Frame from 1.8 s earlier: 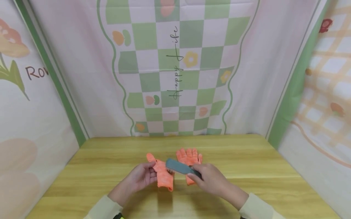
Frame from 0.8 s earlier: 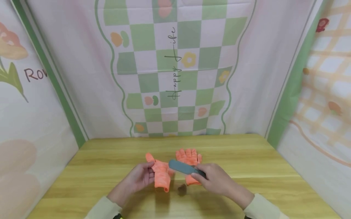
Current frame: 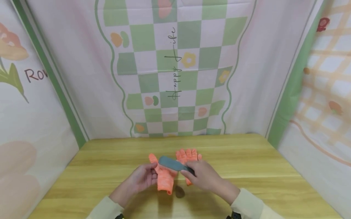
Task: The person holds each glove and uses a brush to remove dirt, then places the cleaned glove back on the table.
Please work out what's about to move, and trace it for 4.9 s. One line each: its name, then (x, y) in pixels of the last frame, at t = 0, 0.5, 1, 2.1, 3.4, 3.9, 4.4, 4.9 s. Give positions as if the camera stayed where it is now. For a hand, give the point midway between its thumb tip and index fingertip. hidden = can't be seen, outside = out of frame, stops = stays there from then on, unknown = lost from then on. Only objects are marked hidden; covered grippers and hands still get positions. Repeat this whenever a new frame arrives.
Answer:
gray-blue scrub brush: (177, 165) (181, 167) (187, 168) (182, 167) (180, 167) (185, 168) stops
right hand: (192, 174) (196, 175) (201, 175) (196, 176) (194, 175) (197, 176) (199, 177) (201, 176)

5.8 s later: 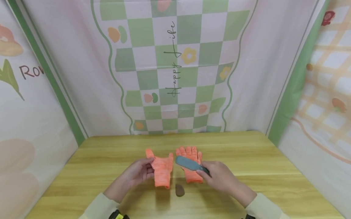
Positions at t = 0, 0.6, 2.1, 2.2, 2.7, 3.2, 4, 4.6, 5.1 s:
orange knit glove: (162, 168) (167, 170) (174, 171) (174, 171) (175, 169) (176, 162) (176, 159) (174, 162) (170, 163)
gray-blue scrub brush: (192, 165) (186, 160) (174, 160) (174, 159) (174, 159) (180, 150) (188, 147) (186, 153) (191, 153)
left hand: (163, 160) (169, 163) (180, 167) (179, 168) (180, 170) (180, 168) (182, 162) (177, 159) (171, 157)
right hand: (207, 173) (200, 170) (183, 172) (183, 173) (185, 172) (188, 162) (188, 156) (187, 162) (191, 162)

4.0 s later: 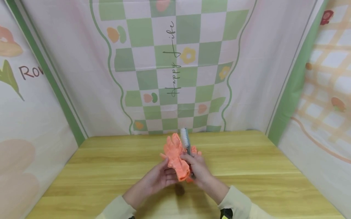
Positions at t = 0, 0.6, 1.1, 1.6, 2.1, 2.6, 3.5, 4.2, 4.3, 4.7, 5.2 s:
orange knit glove: (176, 158) (173, 162) (170, 162) (168, 165) (167, 168) (167, 170) (168, 174) stops
gray-blue scrub brush: (188, 147) (186, 152) (191, 153) (189, 150) (179, 161) (178, 165) (182, 169) (182, 169) (182, 169) (182, 171) (184, 172)
left hand: (182, 161) (177, 158) (171, 156) (170, 157) (169, 158) (170, 158) (170, 165) stops
right hand: (187, 156) (186, 162) (190, 161) (199, 159) (191, 172) (189, 173) (195, 177) (196, 177) (196, 177) stops

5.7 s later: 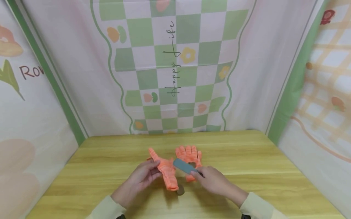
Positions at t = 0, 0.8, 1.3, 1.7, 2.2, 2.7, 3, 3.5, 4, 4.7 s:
gray-blue scrub brush: (188, 169) (177, 164) (178, 165) (186, 169) (182, 164) (179, 168) (180, 168) (185, 172) (185, 162) (176, 164)
right hand: (202, 177) (190, 173) (191, 176) (197, 177) (196, 174) (193, 178) (194, 179) (198, 180) (198, 172) (191, 175)

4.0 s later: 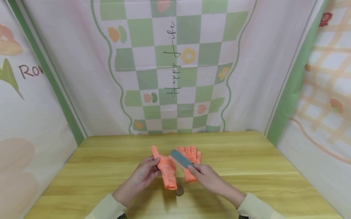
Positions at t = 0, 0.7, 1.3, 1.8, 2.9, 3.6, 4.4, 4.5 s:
gray-blue scrub brush: (185, 162) (176, 164) (180, 168) (186, 167) (179, 164) (186, 170) (177, 163) (176, 163)
right hand: (198, 172) (190, 175) (195, 179) (198, 177) (193, 175) (198, 178) (191, 174) (191, 174)

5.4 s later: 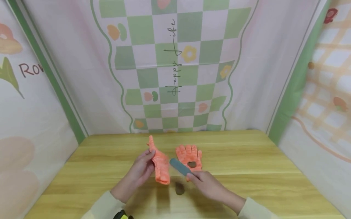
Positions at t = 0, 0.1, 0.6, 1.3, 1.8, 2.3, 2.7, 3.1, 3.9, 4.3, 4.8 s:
orange knit glove: (161, 163) (162, 162) (161, 161) (158, 153) (161, 150) (162, 155) (160, 157) (158, 158) stops
gray-blue scrub brush: (184, 170) (186, 167) (191, 167) (193, 169) (192, 170) (192, 171) (192, 171) (192, 172) (192, 173) (194, 173) (200, 169)
left hand: (164, 150) (164, 150) (164, 148) (163, 142) (166, 142) (165, 146) (162, 150) (159, 153) (156, 157) (155, 157) (152, 155)
right hand: (197, 179) (199, 178) (205, 178) (207, 180) (207, 181) (206, 182) (206, 182) (205, 182) (205, 182) (208, 183) (214, 178)

